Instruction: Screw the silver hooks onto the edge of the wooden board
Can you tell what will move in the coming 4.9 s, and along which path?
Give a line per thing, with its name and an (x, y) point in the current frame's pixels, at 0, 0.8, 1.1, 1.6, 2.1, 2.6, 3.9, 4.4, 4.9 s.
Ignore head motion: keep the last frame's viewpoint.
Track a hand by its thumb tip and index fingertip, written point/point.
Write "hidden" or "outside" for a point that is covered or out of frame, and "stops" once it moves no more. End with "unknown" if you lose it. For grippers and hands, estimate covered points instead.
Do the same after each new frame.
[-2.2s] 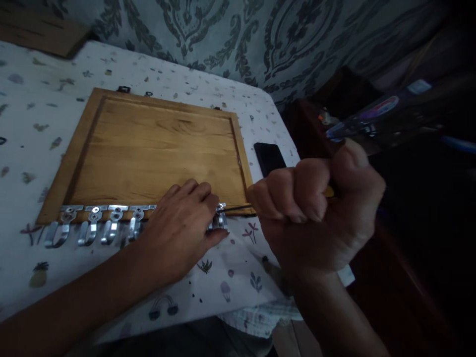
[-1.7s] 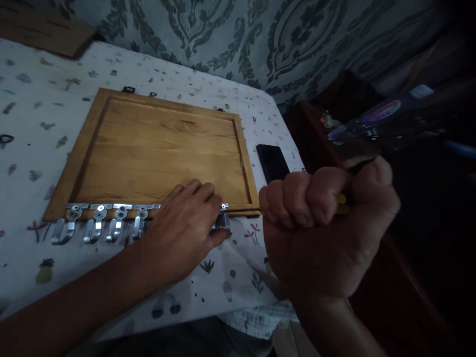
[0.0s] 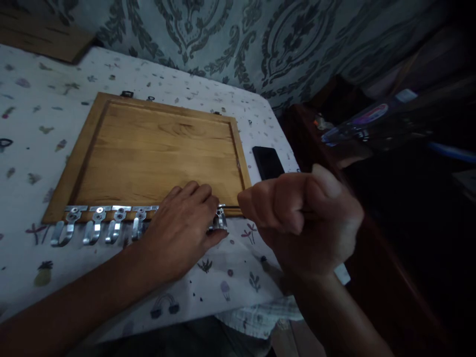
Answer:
yellow and black screwdriver: (274, 206) (273, 202) (271, 195) (285, 211) (286, 206) (297, 211) (272, 199) (277, 204) (283, 213)
right hand: (296, 157)/(305, 240) (345, 134)/(301, 225) (333, 159)/(277, 196) (288, 180)/(262, 206) (305, 152)/(280, 170) (330, 160)/(321, 202) (278, 156)/(299, 228) (351, 103)/(321, 221) (330, 159)/(330, 232)

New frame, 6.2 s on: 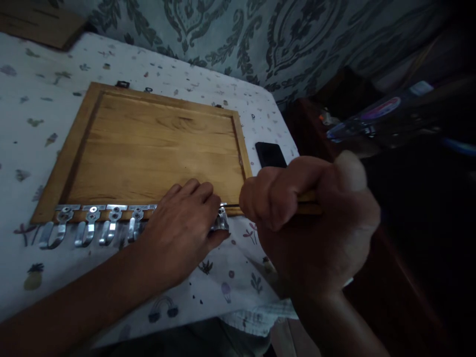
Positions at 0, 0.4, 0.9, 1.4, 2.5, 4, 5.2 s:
yellow and black screwdriver: (286, 203) (282, 193) (291, 207) (315, 219) (289, 232) (285, 204) (296, 207)
left hand: (221, 227)/(216, 216) (222, 225)/(215, 215) (220, 226)/(214, 216) (221, 227)/(214, 216) (222, 223)/(215, 216) (221, 228)/(215, 213) (274, 212)/(267, 183)

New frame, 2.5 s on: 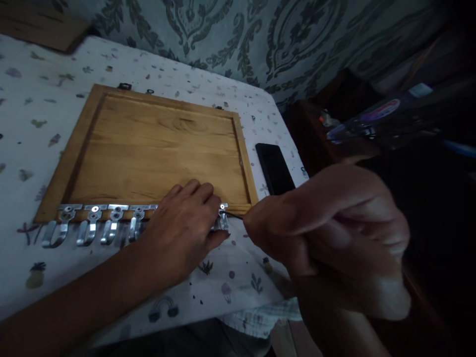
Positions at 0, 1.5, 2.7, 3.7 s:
yellow and black screwdriver: (286, 230) (283, 203) (294, 206) (280, 188)
left hand: (222, 223)/(215, 217) (221, 228)/(216, 214) (273, 212)/(266, 184) (298, 195)/(276, 203)

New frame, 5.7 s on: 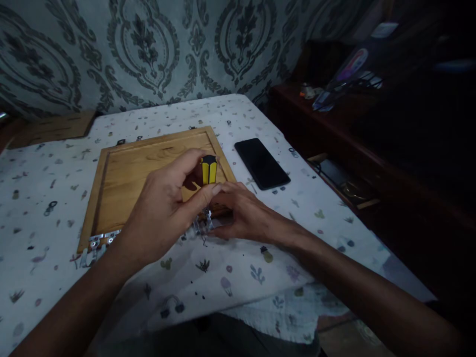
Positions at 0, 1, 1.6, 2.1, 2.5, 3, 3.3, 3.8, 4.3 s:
yellow and black screwdriver: (209, 180) (218, 192) (235, 191) (219, 187) (222, 190) (230, 189) (226, 185) (233, 188) (227, 185)
left hand: (224, 184)/(223, 172) (235, 151)/(227, 186) (269, 152)/(211, 199) (219, 126)/(202, 184) (235, 134)/(207, 188) (258, 148)/(216, 193) (236, 142)/(236, 153) (250, 148)/(251, 153) (243, 109)/(236, 145)

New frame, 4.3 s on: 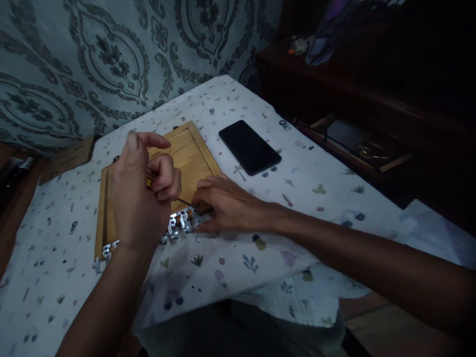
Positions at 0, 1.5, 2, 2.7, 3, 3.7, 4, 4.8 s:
yellow and black screwdriver: (162, 190) (165, 203) (172, 199) (170, 203) (167, 206) (155, 196) (155, 197) (165, 196)
left hand: (147, 119)/(167, 150) (137, 153)/(165, 175) (177, 144)/(186, 163) (199, 157)/(195, 165) (192, 162)/(190, 163) (160, 152)/(155, 154) (161, 154)/(156, 157) (170, 152)/(173, 157)

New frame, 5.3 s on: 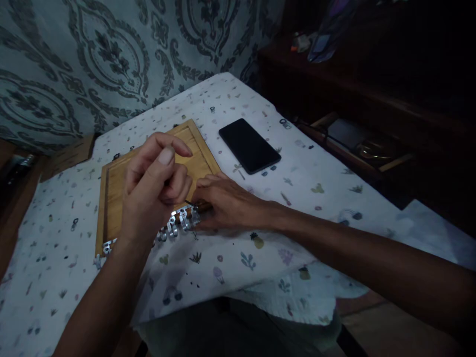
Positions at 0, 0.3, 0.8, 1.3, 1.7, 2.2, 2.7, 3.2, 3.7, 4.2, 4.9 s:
yellow and black screwdriver: (171, 190) (167, 189) (158, 196) (166, 198) (167, 197) (171, 201) (180, 193) (175, 197) (155, 198) (162, 195) (168, 195)
left hand: (185, 143)/(189, 160) (178, 150)/(179, 162) (149, 149)/(156, 157) (154, 155)/(165, 162) (155, 155)/(167, 163) (164, 157)/(177, 176) (195, 164)/(202, 176) (171, 144)/(182, 170) (116, 142)/(145, 173) (135, 142)/(161, 172) (157, 144)/(175, 177)

